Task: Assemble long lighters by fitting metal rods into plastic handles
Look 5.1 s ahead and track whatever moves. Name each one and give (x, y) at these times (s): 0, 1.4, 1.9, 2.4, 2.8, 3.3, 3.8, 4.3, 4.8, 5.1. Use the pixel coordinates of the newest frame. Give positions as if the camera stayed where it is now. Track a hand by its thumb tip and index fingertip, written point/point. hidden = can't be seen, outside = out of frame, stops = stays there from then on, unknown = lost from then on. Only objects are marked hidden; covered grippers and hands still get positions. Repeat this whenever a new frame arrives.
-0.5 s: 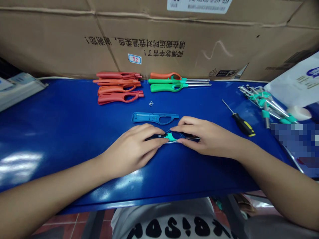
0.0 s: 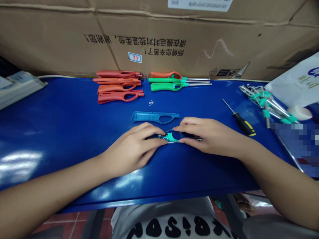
blue plastic handle cover half: (155, 118) (155, 118) (155, 118) (155, 118) (155, 118) (155, 118) (162, 119) (175, 110) (165, 129) (165, 131)
left hand: (159, 146)/(171, 143) (159, 145)/(173, 142) (152, 140)/(153, 141) (148, 147)/(155, 142) (148, 145)/(158, 143) (148, 143)/(157, 138) (152, 142)/(156, 135) (154, 138)/(159, 122) (153, 140)/(161, 123) (152, 139)/(160, 128)
right hand: (182, 140)/(172, 133) (178, 140)/(173, 140) (185, 140)/(181, 143) (186, 140)/(183, 144) (185, 139)/(184, 143) (188, 125)/(178, 121) (185, 125)/(180, 124) (188, 115)/(190, 117) (180, 121)/(181, 122) (177, 137)/(171, 123)

